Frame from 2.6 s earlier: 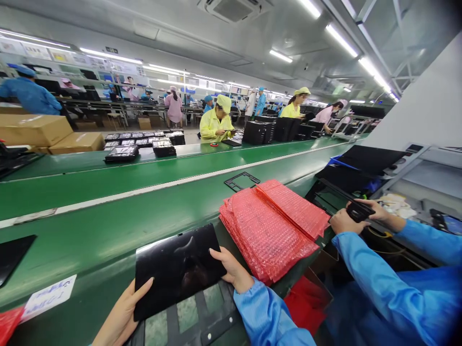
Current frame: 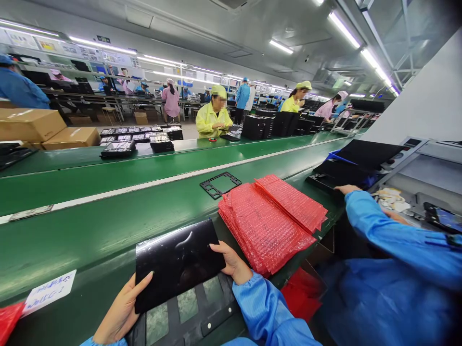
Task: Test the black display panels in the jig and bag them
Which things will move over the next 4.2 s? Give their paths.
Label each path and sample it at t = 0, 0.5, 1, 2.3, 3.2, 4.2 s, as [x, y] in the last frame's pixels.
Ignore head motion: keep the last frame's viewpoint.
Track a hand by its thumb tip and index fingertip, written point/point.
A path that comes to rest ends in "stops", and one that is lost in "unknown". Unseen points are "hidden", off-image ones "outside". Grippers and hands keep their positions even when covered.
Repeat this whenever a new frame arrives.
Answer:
glossy black display panel: [178, 264] [178, 265] [177, 266] [189, 252] [206, 223] [187, 293]
black plastic inner frame: [220, 185] [220, 185] [220, 185] [182, 206] [164, 308] hidden
left hand: [153, 271]/[150, 257] [155, 275]/[151, 258] [145, 232]/[157, 228] [155, 205]/[159, 205] [137, 305]/[139, 288] [146, 306]/[142, 287]
right hand: [211, 246]/[203, 246] [209, 247]/[202, 245] [215, 246]/[208, 247] [222, 241]/[218, 236] [226, 267]/[234, 236] [211, 275]/[216, 253]

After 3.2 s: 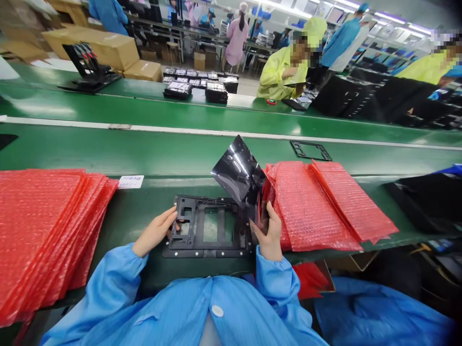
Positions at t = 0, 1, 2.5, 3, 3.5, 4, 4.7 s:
glossy black display panel: [244, 181] [193, 227] [199, 224] [204, 222] [202, 226] [202, 229] [204, 211]
left hand: [179, 215]/[180, 205] [184, 218]/[182, 206] [184, 220]/[180, 210] [183, 225]/[182, 209] [186, 235]/[180, 209] [186, 227]/[177, 207] [168, 205]/[171, 199]
right hand: [252, 223]/[267, 203] [235, 223]/[243, 209] [235, 225]/[245, 212] [233, 228]/[237, 210] [233, 236]/[237, 213] [209, 214]/[208, 202] [251, 214]/[252, 202]

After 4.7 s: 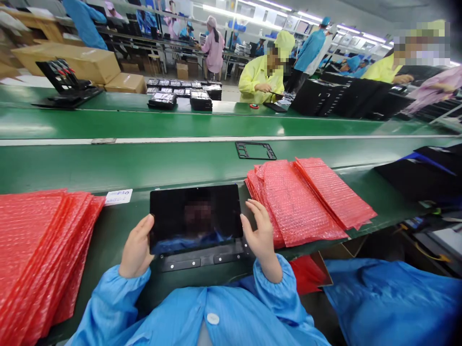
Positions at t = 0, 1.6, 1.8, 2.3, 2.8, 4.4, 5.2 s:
glossy black display panel: [196, 218] hidden [166, 166] [81, 171] stops
glossy black display panel: hidden hidden [365, 187] [365, 187] [344, 186] [216, 192] [218, 198]
black plastic inner frame: [255, 151] [255, 151] [255, 151] [255, 151] [255, 151] [214, 149] [195, 162]
red bubble-wrap bag: [334, 192] [330, 189] [308, 192] [292, 199] [298, 203] stops
right hand: [243, 216]/[242, 204] [332, 206]/[327, 206] [299, 214]/[293, 214] [333, 200]/[327, 200] [356, 195]/[366, 203] [238, 201]/[234, 196] [240, 205]/[236, 199]

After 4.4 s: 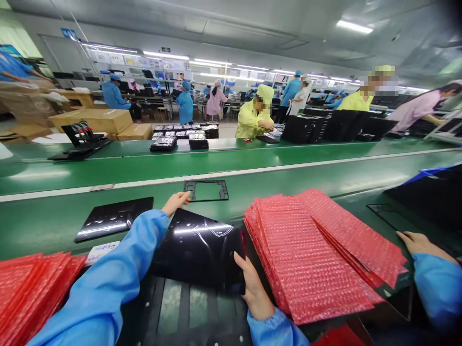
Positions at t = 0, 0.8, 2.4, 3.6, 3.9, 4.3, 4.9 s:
glossy black display panel: [200, 252] [200, 263] [147, 344] [151, 229] [149, 232] [146, 231] [143, 229]
black plastic inner frame: [206, 190] [187, 206] [196, 273] [196, 295] stops
left hand: [192, 190]/[191, 196] [159, 209]/[162, 207] [110, 280]/[127, 272] [118, 254]/[127, 247] [111, 256]/[125, 247] [111, 255]/[123, 247] [111, 252]/[121, 247]
right hand: [234, 252]/[230, 244] [235, 258]/[232, 248] [199, 329]/[195, 315] [230, 300]/[228, 282] [226, 305]/[227, 286] [226, 305]/[229, 289] [227, 305]/[230, 291]

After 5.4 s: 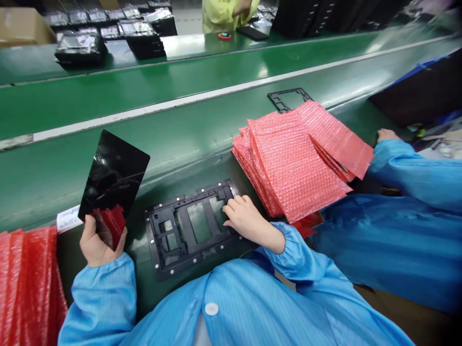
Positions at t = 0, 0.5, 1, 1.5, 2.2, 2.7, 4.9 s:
glossy black display panel: [113, 185] [116, 187] [116, 184] [116, 183] [118, 189] [119, 192] [123, 204]
black plastic inner frame: [195, 224] [194, 224] [192, 225] [191, 224] [195, 221] [193, 221] [361, 123]
left hand: [84, 218]/[94, 211] [85, 218]/[97, 210] [87, 217]/[96, 209] [87, 216]/[96, 209] [91, 218]/[99, 209] [93, 218]/[102, 207] [98, 222]/[104, 209]
right hand: [226, 224]/[229, 214] [226, 223]/[229, 215] [227, 223]/[229, 217] [227, 223]/[229, 216] [227, 223]/[226, 212] [227, 223]/[226, 195] [262, 243]/[247, 221]

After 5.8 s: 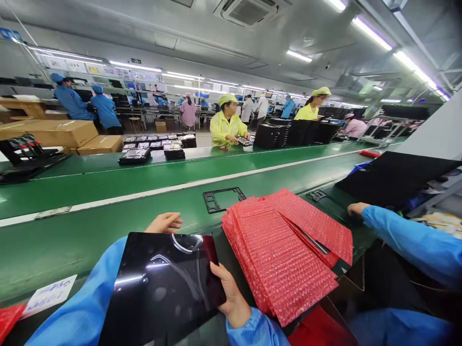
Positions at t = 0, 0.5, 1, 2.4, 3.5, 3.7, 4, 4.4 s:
glossy black display panel: [165, 286] [173, 272] [181, 260] [194, 259] [177, 320] stops
black plastic inner frame: [224, 199] [223, 199] hidden [137, 340] hidden hidden hidden hidden
left hand: [181, 211]/[181, 216] [213, 201]/[201, 193] unknown

